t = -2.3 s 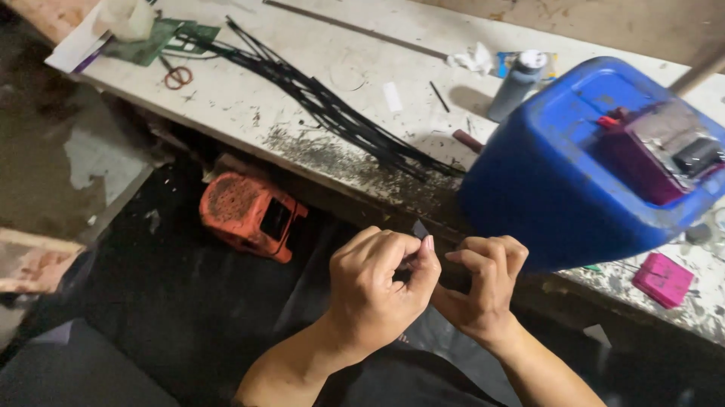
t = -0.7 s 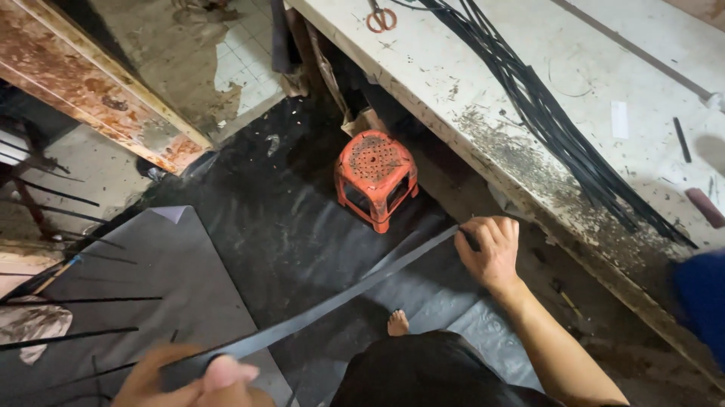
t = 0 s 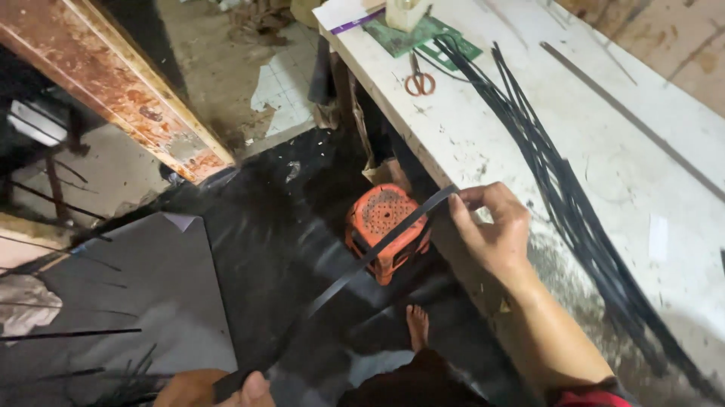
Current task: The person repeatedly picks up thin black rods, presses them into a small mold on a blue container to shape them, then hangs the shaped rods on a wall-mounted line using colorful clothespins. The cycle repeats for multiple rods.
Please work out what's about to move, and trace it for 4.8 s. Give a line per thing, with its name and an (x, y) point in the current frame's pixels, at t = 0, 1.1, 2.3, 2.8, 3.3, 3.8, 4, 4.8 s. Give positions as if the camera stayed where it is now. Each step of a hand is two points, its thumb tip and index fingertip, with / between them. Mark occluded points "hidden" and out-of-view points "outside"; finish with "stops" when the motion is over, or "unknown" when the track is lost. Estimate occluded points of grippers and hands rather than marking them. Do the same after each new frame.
long thin black strip: (397, 231) outside hidden hidden hidden hidden hidden hidden
left hand: (256, 365)/(253, 388) (438, 67)/(441, 94) unknown
right hand: (457, 198)/(461, 202) outside outside outside unknown

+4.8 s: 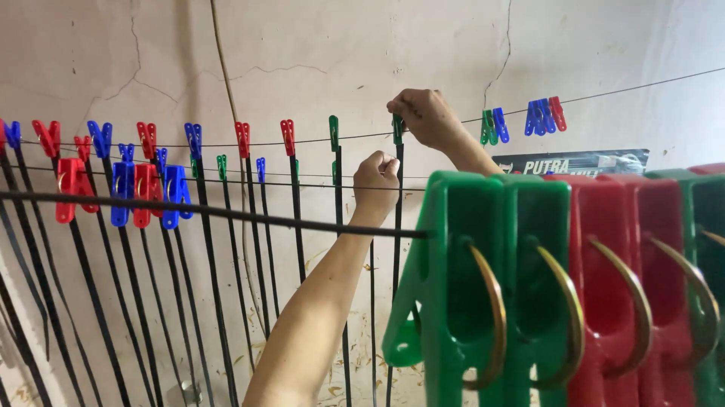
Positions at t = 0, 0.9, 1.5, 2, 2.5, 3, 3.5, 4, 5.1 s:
long thin black strip: (397, 266) (404, 260) (383, 277) (375, 286) (375, 286) (375, 286) (375, 286) hidden hidden
green clothespin: (398, 128) (398, 127) (382, 125) (382, 128) hidden hidden hidden hidden hidden
left hand: (393, 161)/(395, 162) (390, 160)/(394, 160) (384, 189)/(378, 178) (413, 319)/(412, 293) outside outside outside outside outside
right hand: (393, 101)/(394, 113) (392, 101)/(392, 114) (379, 101)/(379, 112) (413, 165)/(409, 169) (396, 376)/(394, 379) outside outside outside outside

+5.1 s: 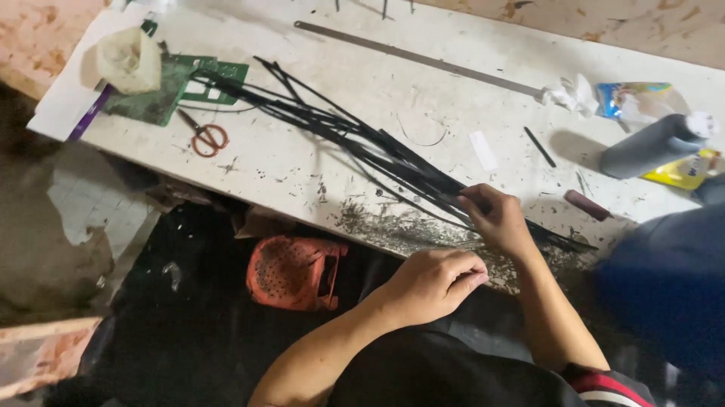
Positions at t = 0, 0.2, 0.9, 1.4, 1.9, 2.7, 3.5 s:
long thin black strip: (436, 181) (457, 184) outside outside outside outside outside
left hand: (484, 276)/(484, 274) (519, 279)/(521, 278) outside outside outside outside outside
right hand: (460, 206)/(460, 197) (506, 214)/(498, 209) outside outside outside outside outside

